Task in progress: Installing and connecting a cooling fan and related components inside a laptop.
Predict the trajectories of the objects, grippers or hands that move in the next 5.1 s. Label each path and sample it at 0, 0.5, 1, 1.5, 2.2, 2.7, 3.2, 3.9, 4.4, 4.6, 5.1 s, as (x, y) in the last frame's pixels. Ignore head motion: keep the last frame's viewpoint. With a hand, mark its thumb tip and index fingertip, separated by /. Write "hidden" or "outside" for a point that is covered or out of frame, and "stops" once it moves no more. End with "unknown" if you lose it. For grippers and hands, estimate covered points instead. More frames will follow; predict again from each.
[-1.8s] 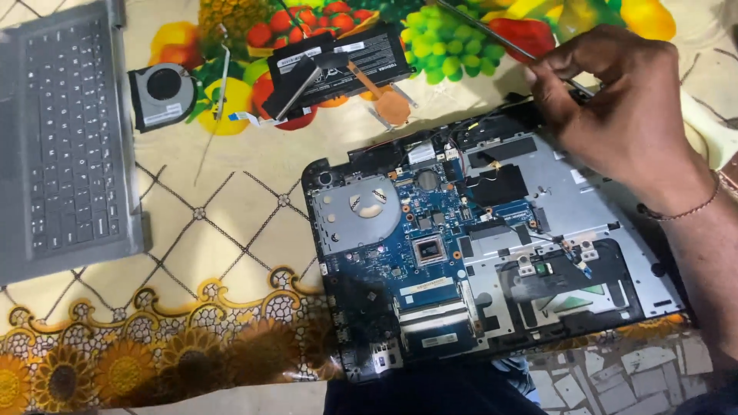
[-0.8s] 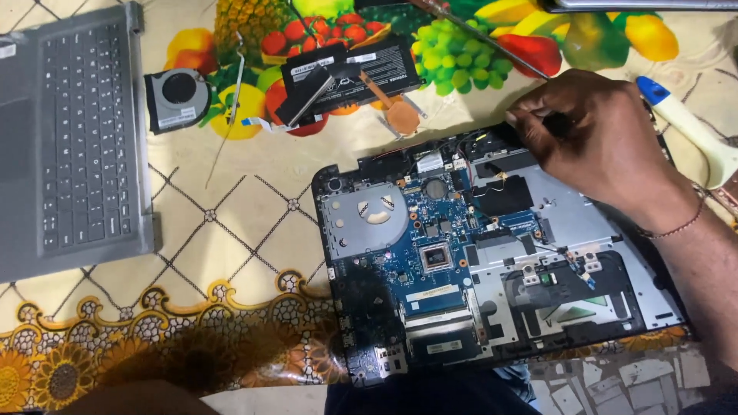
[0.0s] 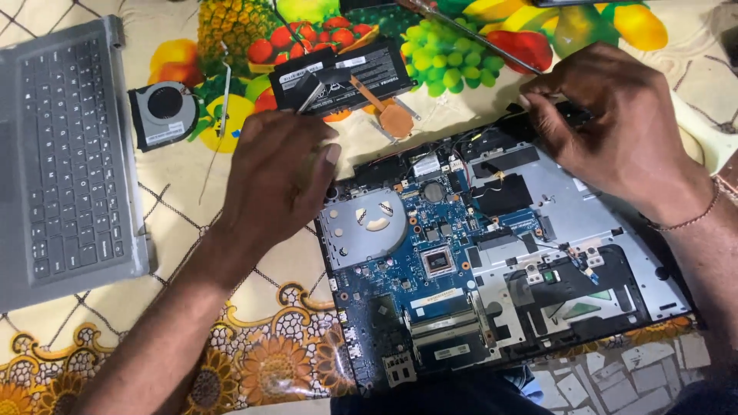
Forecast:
thin black laptop cable: (505, 116) (438, 138) (424, 147) (427, 146) (430, 146) (428, 146) (426, 145) (433, 144) (439, 142) stops
left hand: (332, 153)/(333, 143) (385, 189)/(392, 149) (400, 199)/(401, 156) (414, 186)/(412, 150) (416, 184)/(413, 149) (413, 181)/(413, 153) (410, 180)/(412, 153) (406, 179)/(421, 150) (405, 175)/(424, 146) stops
right hand: (528, 97)/(540, 102) (486, 155)/(446, 134) (468, 167)/(431, 141) (467, 170)/(445, 146) (466, 162)/(434, 141) (462, 166)/(436, 142) (471, 166)/(436, 135) (467, 162)/(440, 138) (464, 165)/(448, 137) (463, 163)/(445, 134) (465, 161)/(445, 126)

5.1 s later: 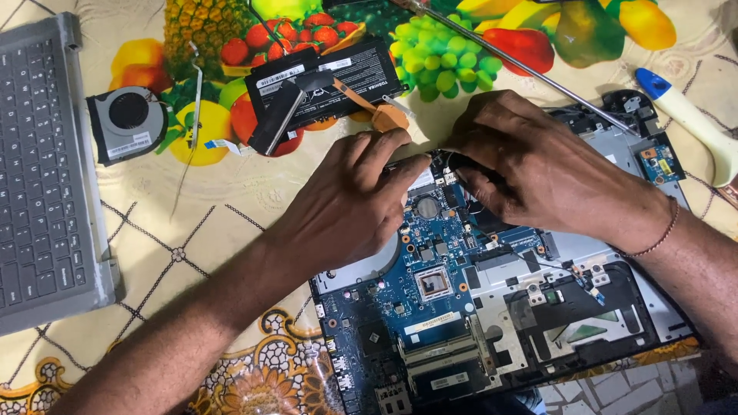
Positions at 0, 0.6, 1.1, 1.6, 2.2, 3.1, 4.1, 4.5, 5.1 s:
thin black laptop cable: (437, 153) (440, 152) (438, 154) (434, 153) (431, 153) (417, 156) (425, 153) (421, 154) (430, 155)
left hand: (395, 193)/(422, 159) (394, 195)/(425, 156) (396, 197)/(429, 152) (395, 196)/(423, 156) (392, 186)/(412, 153) (401, 172)/(404, 153) (389, 173)/(400, 166) (394, 178)/(387, 175) (383, 176)/(414, 157)
right hand: (462, 176)/(439, 137) (467, 179)/(444, 146) (466, 181)/(444, 147) (462, 182)/(433, 149) (458, 163)/(442, 150) (428, 159)/(446, 149) (452, 151)/(447, 154) (447, 151)/(449, 150) (446, 147)/(452, 155)

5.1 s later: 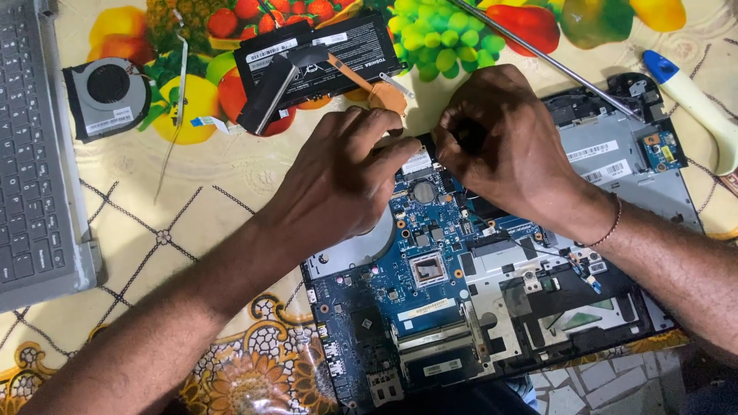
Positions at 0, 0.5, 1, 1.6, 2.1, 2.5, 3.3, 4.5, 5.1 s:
thin black laptop cable: (429, 137) (427, 136) (443, 131) (455, 129) (451, 133) (452, 132) (460, 130) (483, 119) (479, 118)
left hand: (380, 158)/(413, 139) (387, 160)/(406, 143) (381, 160)/(405, 145) (380, 166)/(417, 139) (369, 167)/(437, 144) (373, 172)/(441, 140) stops
right hand: (446, 129)/(452, 137) (456, 154)/(436, 128) (498, 112)/(457, 108) (492, 135)/(462, 130) (490, 141)/(450, 136) (481, 148)/(448, 135) (484, 145)/(457, 128) (523, 120)/(489, 112) (500, 124)/(485, 114)

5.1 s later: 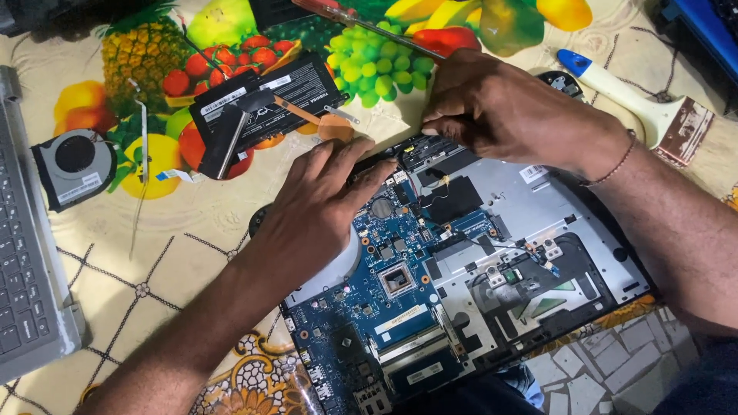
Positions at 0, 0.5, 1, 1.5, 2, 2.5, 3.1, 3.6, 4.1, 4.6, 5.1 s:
thin black laptop cable: (415, 136) (415, 137) (421, 133) (418, 135) (416, 135) (414, 136) (411, 140) (416, 136) (416, 135) (414, 137) (435, 128)
right hand: (435, 138)/(420, 132) (429, 133)/(419, 127) (452, 128)/(432, 117) (440, 145)/(432, 137) (437, 143)/(437, 132) (432, 142)/(425, 131) (450, 148)/(443, 153) (444, 140)/(419, 129) (434, 132)/(418, 133) (432, 133)/(416, 132) (486, 117)/(457, 104)

